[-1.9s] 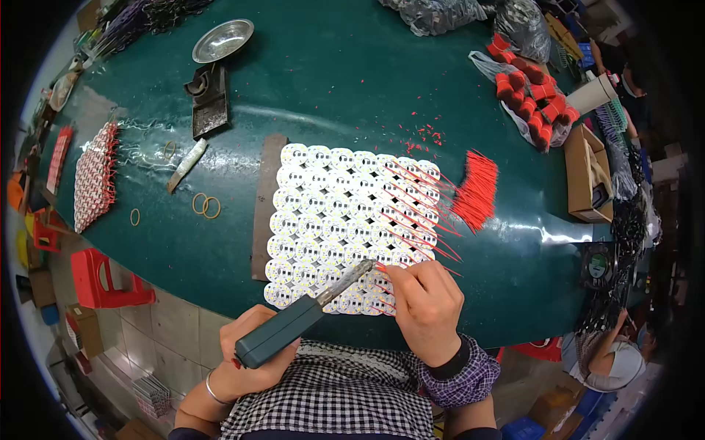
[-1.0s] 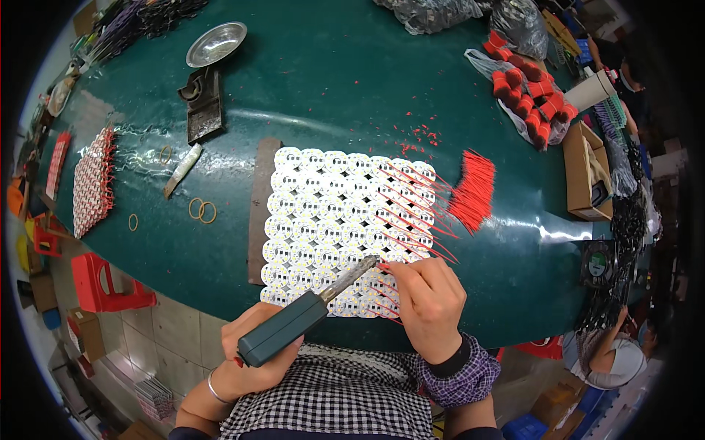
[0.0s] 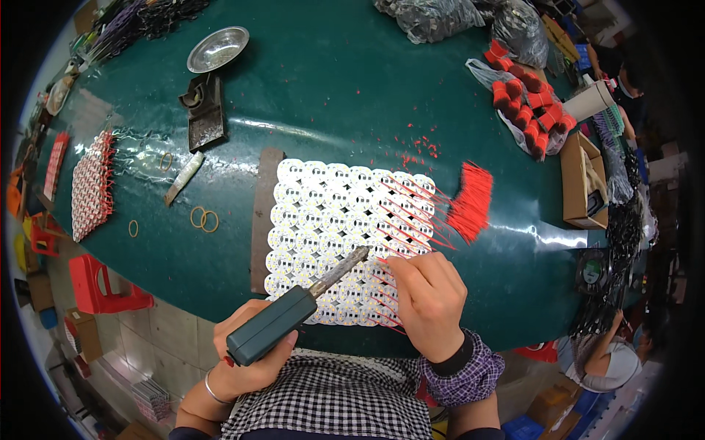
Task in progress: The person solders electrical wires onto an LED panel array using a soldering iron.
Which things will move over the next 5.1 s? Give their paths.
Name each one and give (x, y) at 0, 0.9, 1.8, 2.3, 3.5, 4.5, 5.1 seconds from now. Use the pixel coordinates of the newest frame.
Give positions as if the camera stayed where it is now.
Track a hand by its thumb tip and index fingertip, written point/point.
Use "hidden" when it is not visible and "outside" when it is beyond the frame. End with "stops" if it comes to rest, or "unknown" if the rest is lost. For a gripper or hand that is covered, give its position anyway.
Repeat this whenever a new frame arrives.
dark green soldering gun: (289, 310) (301, 305) (257, 339) (273, 359) (277, 354) (274, 351) (251, 323)
small bunch of red wires: (383, 261) (379, 257) (365, 306) (353, 317) (360, 310) (364, 306) hidden
left hand: (294, 336)/(287, 319) (301, 330)/(293, 317) (271, 366)/(261, 340) (278, 381)/(269, 366) (282, 377)/(274, 362) (285, 378)/(276, 363) (266, 352)/(250, 327)
right hand: (402, 275)/(395, 261) (398, 268)/(392, 261) (380, 314)/(376, 310) (369, 327)/(361, 318) (372, 316)/(370, 313) (373, 313)/(371, 312) (470, 220)/(473, 215)

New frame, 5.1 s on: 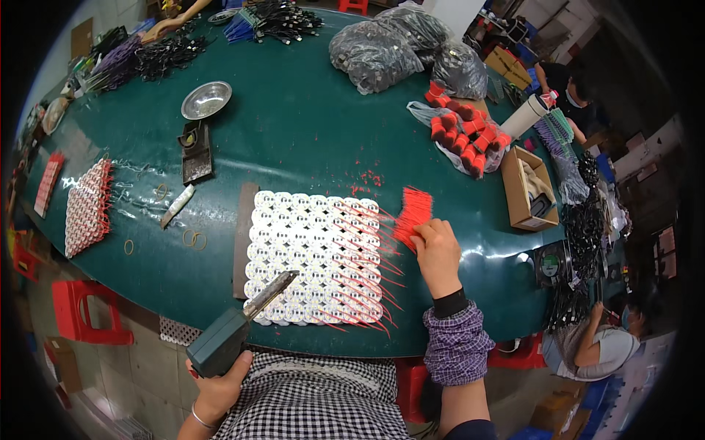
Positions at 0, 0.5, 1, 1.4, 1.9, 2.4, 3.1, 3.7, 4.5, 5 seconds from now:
dark green soldering gun: (231, 329) (230, 321) (234, 326) (241, 339) (254, 345) (255, 345) (252, 341) (261, 339) (252, 330) (255, 329)
small bunch of red wires: (411, 235) (415, 234) (410, 241) (322, 305) (324, 308) (323, 307) (327, 300) (327, 300) (324, 287) (322, 285)
left hand: (245, 356)/(231, 333) (242, 347)/(229, 322) (247, 353)/(232, 325) (251, 364)/(242, 343) (259, 366)/(252, 353) (259, 365)/(250, 355) (260, 363)/(252, 347) (263, 361)/(255, 349) (258, 351)/(250, 335) (259, 351)/(251, 339)
right hand: (416, 234)/(417, 230) (420, 233)/(423, 231) (420, 246)/(418, 239) (335, 312)/(330, 302) (339, 314)/(333, 303) (339, 315)/(333, 302) (345, 309)/(336, 297) (345, 310)/(337, 299) (338, 296)/(332, 284) (338, 296)/(331, 283)

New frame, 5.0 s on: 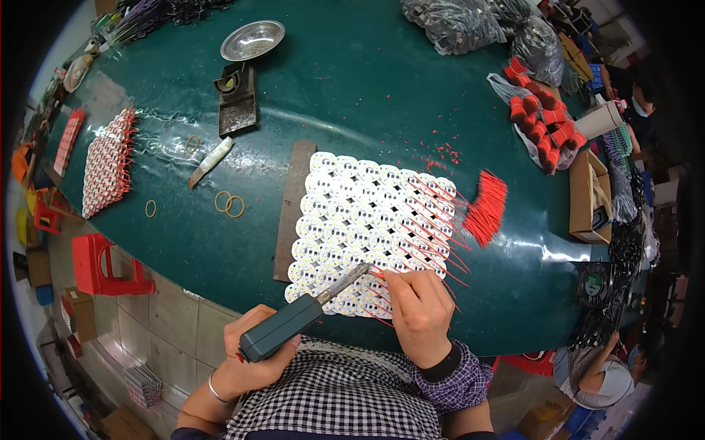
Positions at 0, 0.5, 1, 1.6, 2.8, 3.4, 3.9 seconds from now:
dark green soldering gun: (295, 316) (289, 315) (302, 311) (295, 313) (300, 296) (286, 296) (304, 291)
small bunch of red wires: (379, 273) (387, 269) (386, 267) (386, 265) (385, 252) (412, 268) (387, 246)
left hand: (296, 341)/(289, 327) (296, 338)/(290, 324) (303, 335)/(298, 319) (301, 336)/(293, 324) (300, 322)/(294, 308) (293, 321)/(285, 302) (306, 319)/(300, 300)
right hand: (395, 287)/(391, 273) (403, 283)/(400, 269) (401, 281)/(396, 268) (400, 280)/(397, 267) (395, 266)/(395, 253) (427, 289)/(421, 266) (399, 259)/(395, 246)

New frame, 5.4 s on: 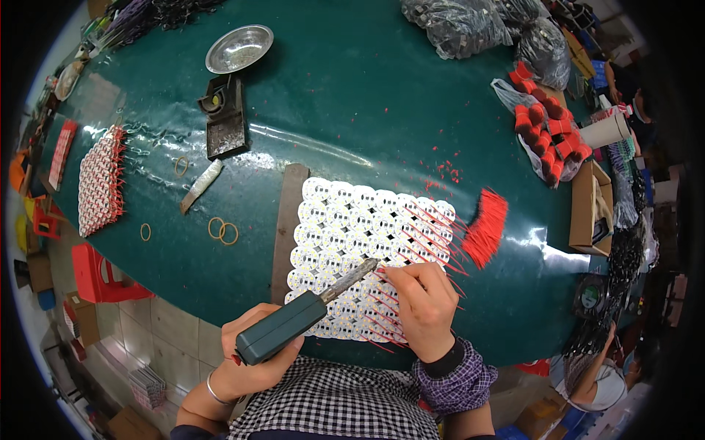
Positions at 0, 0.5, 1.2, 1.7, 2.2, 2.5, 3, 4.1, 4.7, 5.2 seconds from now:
dark green soldering gun: (298, 315) (305, 317) (256, 285) (298, 300) (303, 304) (293, 307) (306, 299) (289, 291) (307, 279) (281, 284)
small bunch of red wires: (381, 271) (381, 272) (389, 273) (377, 254) (378, 254) (379, 255) (386, 250) (394, 248) (383, 233) (383, 233)
left hand: (301, 340)/(296, 324) (302, 339)/(301, 319) (267, 335)/(265, 289) (302, 330)/(295, 308) (304, 333)/(296, 318) (297, 336)/(290, 322) (307, 329)/(302, 312) (294, 326)/(289, 302) (306, 312)/(301, 293) (291, 318)/(285, 297)
right hand: (399, 283)/(393, 272) (398, 283)/(392, 272) (407, 284)/(400, 270) (394, 264)/(388, 256) (391, 267)/(386, 256) (392, 267)/(388, 257) (401, 264)/(397, 252) (410, 260)/(407, 249) (395, 242)/(392, 236) (394, 242)/(391, 236)

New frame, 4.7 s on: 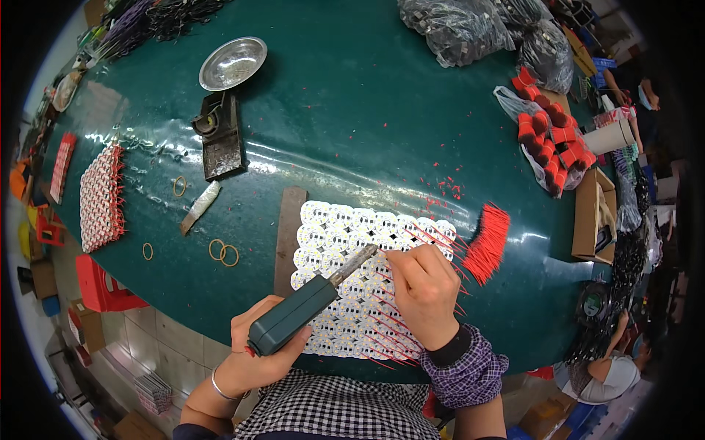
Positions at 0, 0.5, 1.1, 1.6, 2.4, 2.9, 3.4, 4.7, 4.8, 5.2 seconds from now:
dark green soldering gun: (308, 300) (284, 305) (260, 297) (260, 299) (280, 298) (310, 293) (315, 292) (293, 284) (300, 282) (311, 276)
small bunch of red wires: hidden hidden (484, 257) (479, 254) (404, 256) (387, 253) (388, 252) (397, 244) (390, 235) (383, 234)
left hand: (309, 332)/(304, 314) (294, 338)/(288, 317) (271, 329)/(259, 302) (270, 330)/(258, 303) (293, 333)/(284, 306) (308, 329)/(304, 308) (313, 327)/(308, 312) (299, 322)/(292, 294) (303, 320)/(295, 291) (309, 314)/(303, 293)
right hand: (396, 261)/(394, 256) (395, 261)/(393, 256) (486, 260)/(490, 257) (482, 256)/(487, 255) (423, 271)/(420, 255) (404, 270)/(401, 251) (404, 269)/(401, 251) (418, 264)/(412, 242) (411, 256)/(404, 235) (401, 250)/(396, 233)

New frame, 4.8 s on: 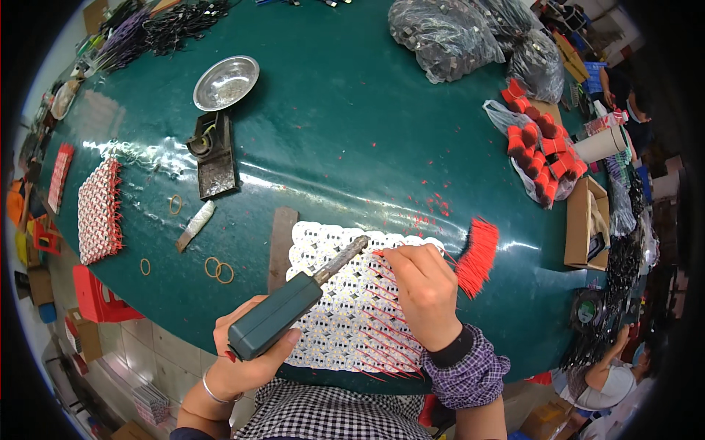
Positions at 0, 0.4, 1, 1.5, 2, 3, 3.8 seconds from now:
dark green soldering gun: (292, 299) (303, 294) (300, 297) (303, 291) (313, 288) (263, 283) (294, 287)
small bunch of red wires: (379, 253) (372, 252) (371, 251) (381, 247) (382, 245) (377, 247) (363, 242)
left hand: (295, 335)/(288, 308) (302, 330)/(295, 310) (300, 332)/(294, 316) (302, 328)/(298, 304) (309, 323)/(304, 305) (279, 322)/(270, 298) (293, 319)/(287, 304)
right hand: (399, 273)/(393, 253) (390, 268)/(385, 251) (388, 267)/(384, 250) (397, 264)/(395, 247) (397, 262)/(394, 244) (394, 261)/(390, 251) (377, 251)/(373, 245)

